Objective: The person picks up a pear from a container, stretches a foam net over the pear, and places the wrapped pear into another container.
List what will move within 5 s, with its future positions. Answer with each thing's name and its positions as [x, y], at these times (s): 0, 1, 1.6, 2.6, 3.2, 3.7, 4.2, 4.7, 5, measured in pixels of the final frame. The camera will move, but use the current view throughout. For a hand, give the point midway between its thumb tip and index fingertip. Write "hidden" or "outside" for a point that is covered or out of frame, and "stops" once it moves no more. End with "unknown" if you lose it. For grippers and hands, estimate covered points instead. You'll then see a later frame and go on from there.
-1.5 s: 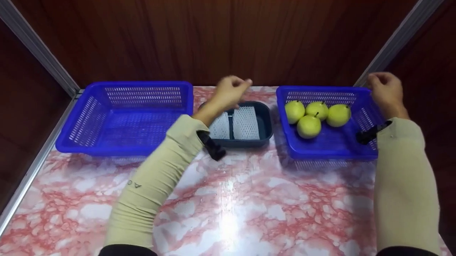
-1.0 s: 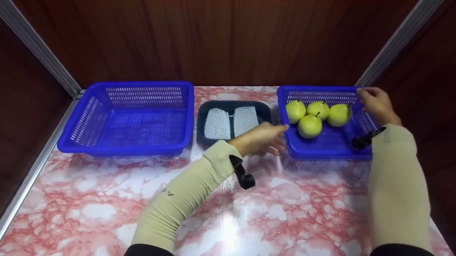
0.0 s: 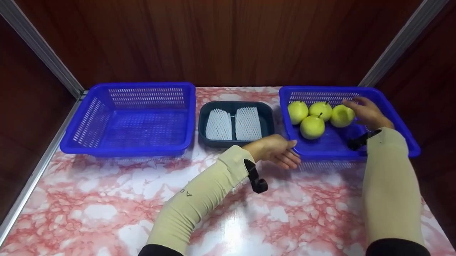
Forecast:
yellow-green pear: [342, 116] [342, 116] [342, 115] [345, 114] [349, 112] [356, 106] [354, 88] [349, 88] [343, 94]
left hand: [302, 147] [301, 147] [301, 147] [301, 147] [301, 147] [301, 148] [301, 148] [298, 148] [290, 145]
right hand: [352, 97] [343, 106] [344, 106] [342, 107] [347, 105] [351, 99] [350, 80] [344, 79] [338, 84]

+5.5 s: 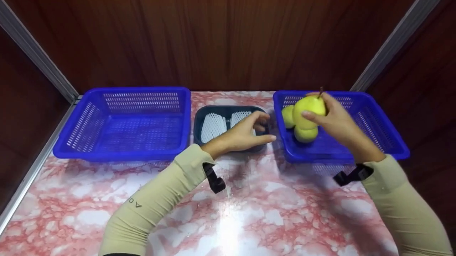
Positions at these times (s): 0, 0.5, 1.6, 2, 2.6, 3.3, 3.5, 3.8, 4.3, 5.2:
yellow-green pear: [309, 113] [280, 131] [255, 154] [245, 172] [239, 177] stops
left hand: [276, 126] [277, 129] [257, 153] [248, 170] [241, 174] [242, 171] [242, 171] [242, 172] [242, 172] [228, 155]
right hand: [307, 102] [280, 119] [263, 148] [253, 166] [246, 171] stops

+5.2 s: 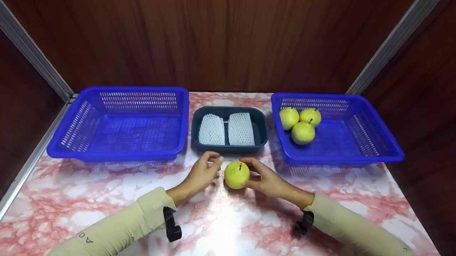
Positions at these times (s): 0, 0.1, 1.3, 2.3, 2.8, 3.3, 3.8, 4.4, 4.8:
left hand: [225, 155] [223, 154] [212, 144] stops
right hand: [244, 170] [245, 169] [253, 128] [247, 128] [245, 135] [244, 136] [246, 139] [250, 134] [248, 131]

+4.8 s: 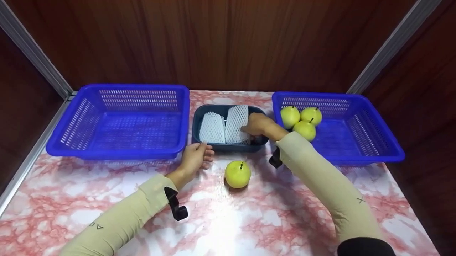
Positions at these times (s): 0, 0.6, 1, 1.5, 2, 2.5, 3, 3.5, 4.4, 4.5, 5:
white foam net sleeve: [237, 124] [240, 118] [246, 119] [249, 125] [250, 131] [243, 143] [238, 150] [240, 149] [246, 150] [247, 151] [233, 153]
left hand: [213, 142] [212, 143] [212, 143] [212, 143] [214, 133] [222, 114] [230, 123] [229, 126] [233, 125] [235, 126] [236, 129]
right hand: [249, 130] [254, 126] [260, 127] [265, 133] [268, 139] [259, 153] [254, 156] [256, 155] [257, 116] [255, 116] [251, 125]

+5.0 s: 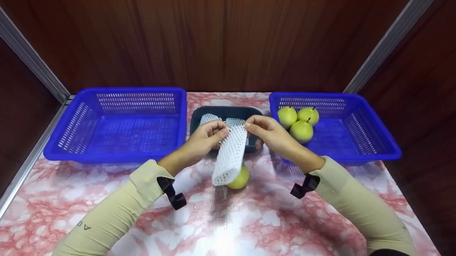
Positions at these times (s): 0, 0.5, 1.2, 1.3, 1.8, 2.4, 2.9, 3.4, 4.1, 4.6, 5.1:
white foam net sleeve: [230, 154] [236, 150] [241, 147] [240, 148] [239, 163] [238, 168] [238, 168] [239, 169] [237, 170] [236, 174] [236, 174]
left hand: [234, 130] [234, 130] [230, 135] [229, 138] [227, 154] [227, 158] [232, 165] [234, 169] [233, 172] [232, 174] [236, 171]
right hand: [248, 125] [254, 120] [252, 130] [251, 134] [250, 150] [247, 153] [250, 158] [249, 163] [247, 170] stops

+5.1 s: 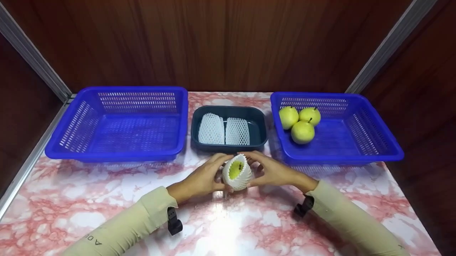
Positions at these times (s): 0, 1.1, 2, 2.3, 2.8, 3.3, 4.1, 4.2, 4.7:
yellow-green pear: [237, 174] [237, 175] [237, 176] [236, 176] [236, 173] [237, 158] [237, 150] [237, 149] [240, 146]
white foam net sleeve: [237, 174] [237, 175] [237, 176] [236, 176] [236, 173] [237, 159] [237, 152] [237, 150] [240, 147]
left hand: [237, 171] [237, 172] [237, 173] [237, 173] [236, 171] [237, 156] [236, 145] [235, 144] [230, 144]
right hand: [246, 168] [247, 170] [245, 174] [244, 174] [245, 173] [248, 159] [251, 148] [252, 148] [255, 146]

